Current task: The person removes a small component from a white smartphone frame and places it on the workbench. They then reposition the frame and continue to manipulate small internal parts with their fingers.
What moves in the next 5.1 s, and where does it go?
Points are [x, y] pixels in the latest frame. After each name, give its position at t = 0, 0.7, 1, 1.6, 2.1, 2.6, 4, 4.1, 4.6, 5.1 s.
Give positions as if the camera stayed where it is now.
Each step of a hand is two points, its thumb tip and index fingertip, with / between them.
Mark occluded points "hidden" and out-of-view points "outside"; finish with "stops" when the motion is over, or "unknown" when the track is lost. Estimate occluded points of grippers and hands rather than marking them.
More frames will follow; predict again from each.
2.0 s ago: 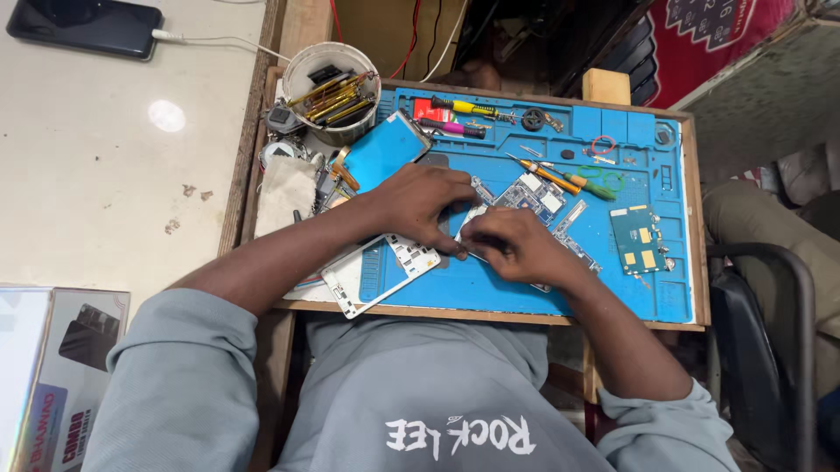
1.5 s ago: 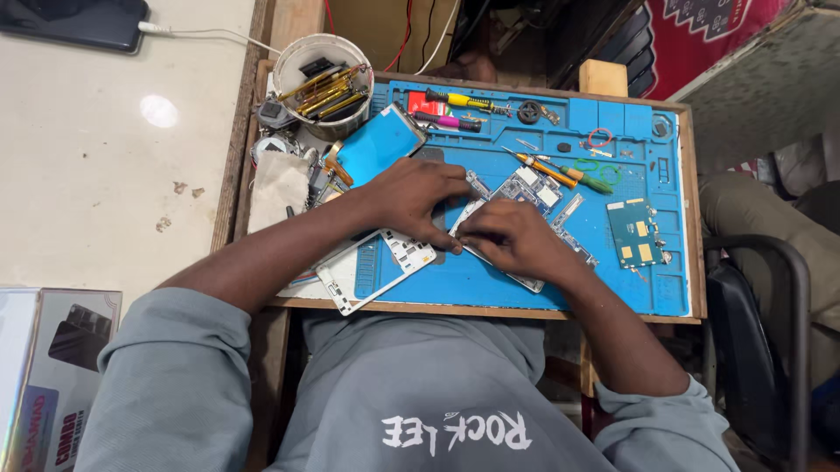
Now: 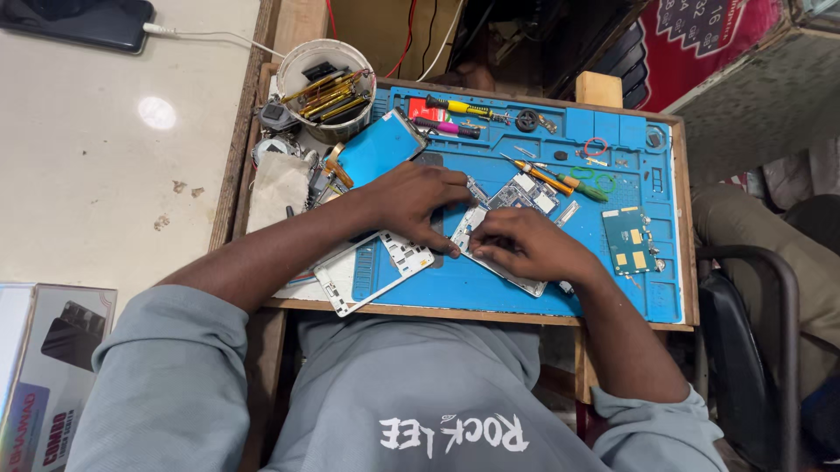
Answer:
white smartphone frame with metal plate: [501, 250] [504, 249] [503, 248] [503, 258] [500, 269] [503, 278] [500, 272] stops
left hand: [451, 259]/[462, 207] [450, 258]/[472, 201] [453, 259]/[470, 201] [450, 262]/[477, 209] [448, 255]/[481, 214] [449, 236]/[478, 218] [455, 232]/[460, 221] stops
right hand: [482, 255]/[477, 245] [489, 231]/[474, 220] [488, 228]/[475, 219] [475, 243]/[467, 233] [474, 244]/[468, 234] [478, 244]/[471, 236] [470, 252]/[466, 241] [468, 253]/[465, 240] [473, 249]/[463, 235] [489, 269]/[476, 258]

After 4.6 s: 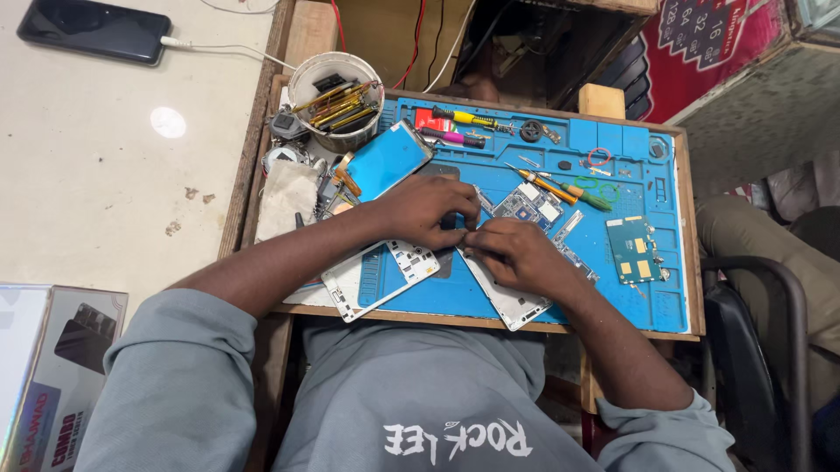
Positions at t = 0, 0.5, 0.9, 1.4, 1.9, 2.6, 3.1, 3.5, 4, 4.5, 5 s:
left hand: [461, 240]/[466, 227] [462, 238]/[464, 231] [462, 239]/[467, 234] [447, 266]/[469, 236] [452, 257]/[470, 233] [454, 261]/[472, 234] [471, 277]/[488, 221] [470, 278]/[489, 220] [468, 274]/[487, 218] [467, 278]/[488, 219] [460, 287]/[468, 224]
right hand: [478, 256]/[468, 242] [494, 276]/[481, 265] [486, 260]/[482, 251] [478, 253]/[478, 242] [474, 255]/[476, 244] [516, 220]/[520, 215] [500, 233]/[502, 223] [499, 227]/[505, 222] [494, 231]/[511, 230] [513, 226]/[520, 224] [512, 220]/[517, 213]

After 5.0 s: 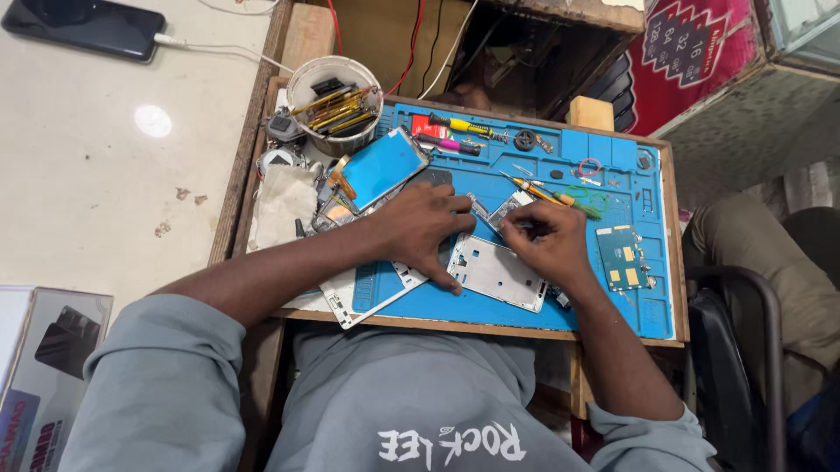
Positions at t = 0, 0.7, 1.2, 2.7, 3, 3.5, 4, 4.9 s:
white smartphone frame with metal plate: [497, 273] [513, 256] [510, 257] [505, 259] stops
left hand: [451, 294]/[459, 230] [467, 285]/[469, 217] [466, 280]/[464, 221] [458, 275]/[460, 224] stops
right hand: [503, 227]/[508, 219] [493, 230]/[493, 221] [493, 235]/[489, 226] [486, 230]/[485, 225] [484, 233]/[483, 227] [485, 229]/[485, 222] [485, 238]/[481, 230] [493, 243]/[481, 232]

